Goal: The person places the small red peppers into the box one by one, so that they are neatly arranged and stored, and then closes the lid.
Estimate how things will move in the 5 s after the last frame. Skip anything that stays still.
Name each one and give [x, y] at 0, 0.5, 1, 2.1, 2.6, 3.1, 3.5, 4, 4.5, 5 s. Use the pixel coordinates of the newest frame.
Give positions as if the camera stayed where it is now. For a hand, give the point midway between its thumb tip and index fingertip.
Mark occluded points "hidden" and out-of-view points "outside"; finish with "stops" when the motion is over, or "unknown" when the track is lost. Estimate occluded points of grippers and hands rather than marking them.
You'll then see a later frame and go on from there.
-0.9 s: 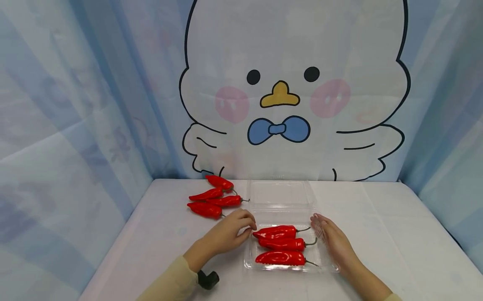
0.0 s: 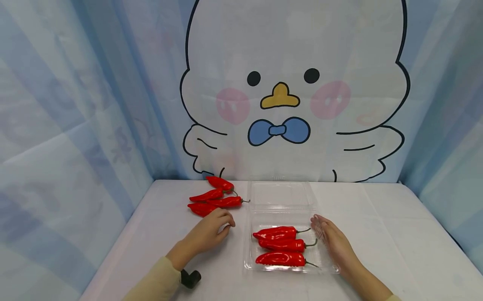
small red pepper: [204, 209] [204, 209] [204, 209] [209, 219] [212, 218] [215, 218] [218, 219] [224, 218] [232, 219] [235, 221]
left hand: [235, 229] [226, 221] [217, 214] [209, 216] [211, 218] [214, 218] [219, 219] [224, 221] [230, 221] [230, 220]

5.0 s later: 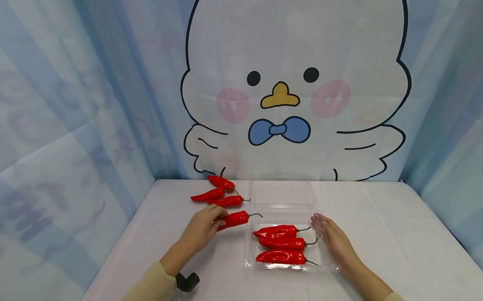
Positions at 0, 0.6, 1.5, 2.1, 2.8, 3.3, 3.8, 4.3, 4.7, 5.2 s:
small red pepper: [233, 220] [236, 219] [244, 222] [252, 226] [259, 228] [262, 231] [269, 237] [279, 243] [284, 247] [286, 254]
left hand: [230, 219] [233, 220] [239, 221] [247, 225] [253, 227] [256, 229] [262, 232] [270, 237] [275, 242] [279, 251]

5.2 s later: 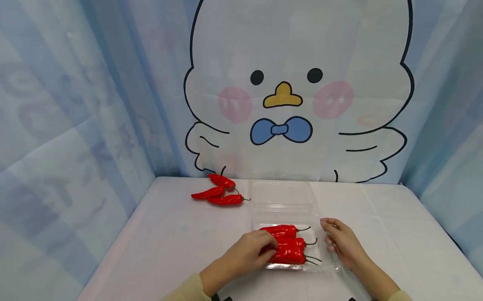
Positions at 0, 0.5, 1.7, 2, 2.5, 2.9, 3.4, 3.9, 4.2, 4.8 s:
left hand: [279, 250] [277, 247] [271, 242] [268, 240] [263, 236] [260, 233] [256, 229] [251, 226] [246, 222] [240, 214]

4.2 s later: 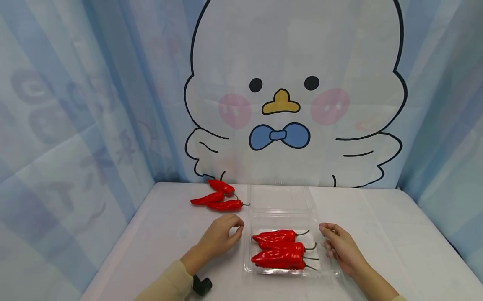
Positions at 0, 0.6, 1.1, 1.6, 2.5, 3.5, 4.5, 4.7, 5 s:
small red pepper: [227, 206] [227, 206] [227, 206] [227, 206] [229, 207] [229, 216] [242, 210] [245, 210] [250, 212]
left hand: [246, 227] [239, 218] [234, 213] [230, 207] [230, 206] [228, 213] [240, 208] [243, 208] [248, 209]

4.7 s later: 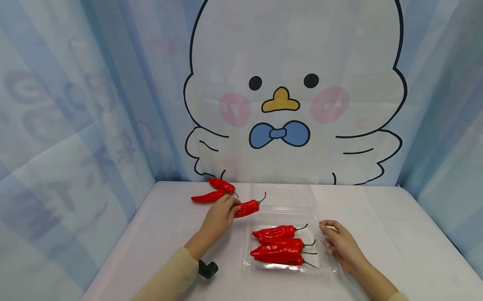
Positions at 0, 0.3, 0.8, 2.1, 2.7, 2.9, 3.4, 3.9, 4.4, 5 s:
small red pepper: [245, 209] [250, 211] [263, 216] [281, 237] [282, 239] [281, 238] [277, 239] stops
left hand: [243, 207] [248, 208] [260, 213] [278, 231] [279, 237] [278, 234] [273, 230] [265, 224] [259, 221] [251, 215]

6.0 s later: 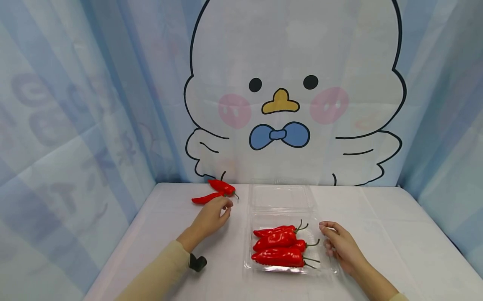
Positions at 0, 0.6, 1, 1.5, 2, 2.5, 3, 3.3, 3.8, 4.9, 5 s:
small red pepper: [209, 198] [209, 198] [209, 198] [209, 198] [215, 198] [219, 203] [225, 211] [229, 214] [234, 223] [269, 235] [271, 235]
left hand: [234, 208] [226, 202] [222, 197] [219, 196] [217, 195] [218, 198] [226, 204] [230, 205] [240, 207] [267, 214] [269, 215]

